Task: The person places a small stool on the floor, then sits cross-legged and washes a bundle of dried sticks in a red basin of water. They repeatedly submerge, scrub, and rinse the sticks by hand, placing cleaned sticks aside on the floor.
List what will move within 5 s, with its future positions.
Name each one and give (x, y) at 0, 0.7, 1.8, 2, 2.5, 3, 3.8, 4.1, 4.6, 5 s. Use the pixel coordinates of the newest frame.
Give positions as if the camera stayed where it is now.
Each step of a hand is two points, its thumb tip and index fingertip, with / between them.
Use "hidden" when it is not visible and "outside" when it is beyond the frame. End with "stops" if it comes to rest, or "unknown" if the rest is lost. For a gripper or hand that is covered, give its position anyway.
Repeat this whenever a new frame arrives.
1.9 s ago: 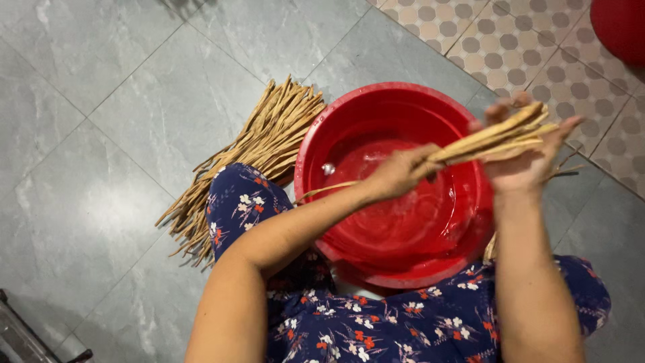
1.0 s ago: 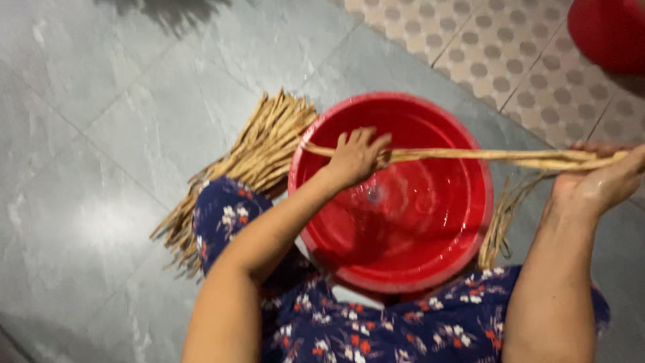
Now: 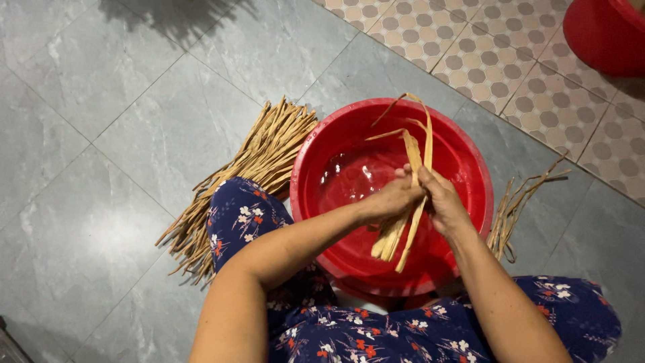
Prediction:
bundle of dried tan stalks: (413, 182) (442, 192) (418, 193) (368, 158) (421, 220) (371, 145) (405, 183) (419, 220) (405, 180) (426, 209)
left hand: (426, 189)/(430, 199) (404, 209)/(406, 209) (363, 215)/(364, 211) (361, 190)/(365, 188) (397, 254)/(391, 248) (336, 175)/(343, 167) (378, 214)/(379, 212) (393, 242)/(387, 246) (379, 207)/(377, 214) (384, 231)/(388, 230)
right hand: (419, 173)/(407, 169) (544, 161)/(525, 157) (540, 183)/(522, 181) (457, 172)/(434, 173) (447, 179)/(439, 177) (510, 188)/(488, 185) (398, 185)/(394, 178) (447, 183)/(442, 176) (378, 196)/(371, 190) (471, 178)/(458, 179)

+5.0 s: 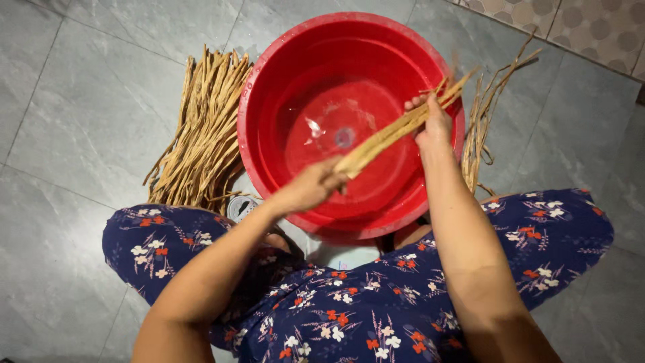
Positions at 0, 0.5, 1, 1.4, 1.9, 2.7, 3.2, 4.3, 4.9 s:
bundle of dried tan stalks: (388, 135) (373, 110) (353, 119) (379, 122) (331, 90) (344, 118) (369, 132) (384, 142) (309, 100)
left hand: (346, 173)/(351, 170) (339, 157)/(339, 174) (303, 155)/(311, 149) (340, 179)/(338, 183) (291, 136)/(291, 119) (320, 172)/(316, 174) (362, 178)/(353, 172) (365, 188)/(352, 188) (307, 133)/(300, 137)
right hand: (431, 88)/(418, 92) (349, 122)/(339, 121) (415, 97)/(404, 99) (360, 127)/(357, 126) (378, 144)/(391, 137) (357, 157)/(361, 160) (369, 127)/(363, 122) (382, 124)/(382, 116) (341, 113)/(315, 117)

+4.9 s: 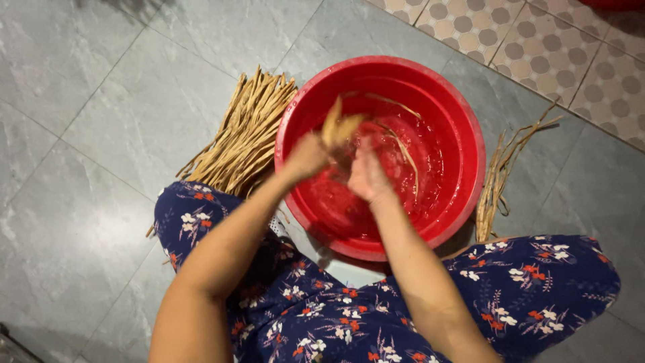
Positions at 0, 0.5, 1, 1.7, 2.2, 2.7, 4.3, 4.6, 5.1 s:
bundle of dried tan stalks: (345, 126) (372, 155) (343, 122) (355, 122) (362, 141) (374, 137) outside (581, 196) (539, 168)
left hand: (338, 155)/(330, 158) (341, 154)/(356, 158) (306, 128)/(309, 135) (327, 160)/(323, 154) (327, 194)/(325, 194) (367, 209)/(366, 207) (496, 80)/(494, 82) (413, 129)/(411, 125) (272, 71)/(272, 68)
right hand: (372, 142)/(346, 143) (420, 155)/(415, 152) (420, 158)/(388, 167) (396, 176)/(397, 175) (365, 199)/(366, 192) (355, 186)/(356, 188) (585, 216)/(571, 219) (493, 245)/(488, 250) (549, 243)/(540, 243)

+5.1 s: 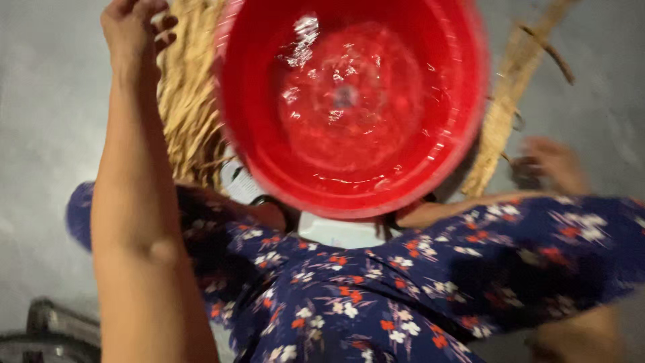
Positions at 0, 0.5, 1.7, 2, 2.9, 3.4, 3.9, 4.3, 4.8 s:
bundle of dried tan stalks: hidden hidden (139, 86) (46, 61) (310, 68) (314, 80) (331, 88) (343, 58) (352, 60)
left hand: outside (184, 98)/(167, 95) (161, 79)/(139, 74) (79, 29)/(65, 23) (262, 50)/(254, 8) (266, 71)/(265, 41) (302, 81)/(299, 62) (341, 108)/(326, 109) (342, 69)/(365, 77)
right hand: (531, 146)/(523, 146) (532, 100)/(530, 58) (412, 108)/(408, 77) (403, 109)/(394, 73) (378, 95)/(416, 52) (347, 122)/(351, 105) (348, 140)/(345, 127) (333, 96)/(332, 100) (356, 71)/(357, 56)

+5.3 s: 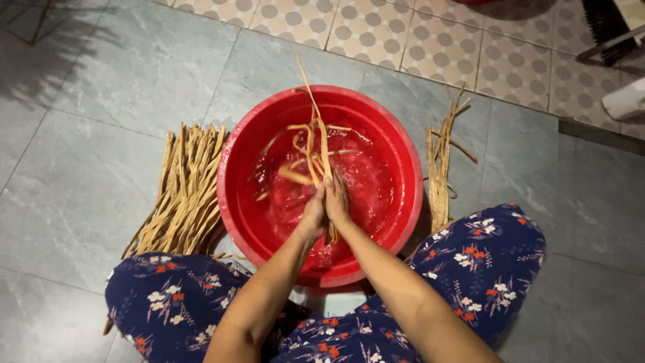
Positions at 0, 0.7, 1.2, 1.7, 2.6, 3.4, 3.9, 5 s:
bundle of dried tan stalks: (322, 169) (315, 173) (286, 174) (307, 176) (349, 185) (313, 179) (331, 189) (318, 197)
left hand: (318, 184)/(335, 187) (318, 188)/(325, 191) (283, 170)/(300, 160) (297, 167)/(321, 171) (349, 190)/(353, 196) (307, 162)/(324, 171) (321, 167)/(334, 170) (308, 166)/(328, 167)
right hand: (329, 174)/(327, 168) (326, 173)/(314, 182) (291, 190)/(294, 183) (307, 176)/(307, 171) (346, 144)/(343, 137) (307, 168)/(314, 161) (325, 156)/(332, 140) (311, 164)/(308, 172)

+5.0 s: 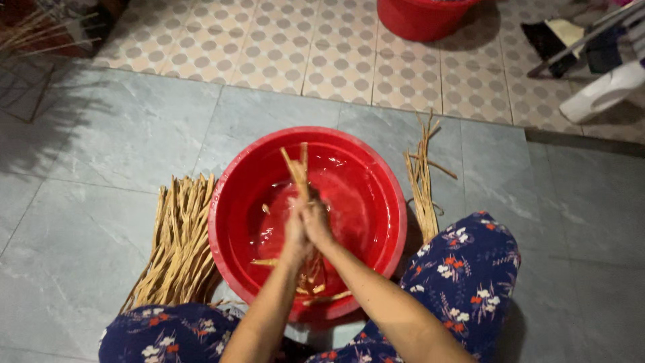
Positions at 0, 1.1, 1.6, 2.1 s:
bundle of dried tan stalks: (309, 232) (313, 253) (328, 245) (286, 213)
left hand: (295, 203)/(315, 201) (318, 216)/(328, 214) (333, 218)/(336, 218) (255, 186)/(277, 183)
right hand: (299, 201)/(298, 209) (320, 188)/(312, 184) (331, 183)/(326, 197) (292, 219)/(292, 227)

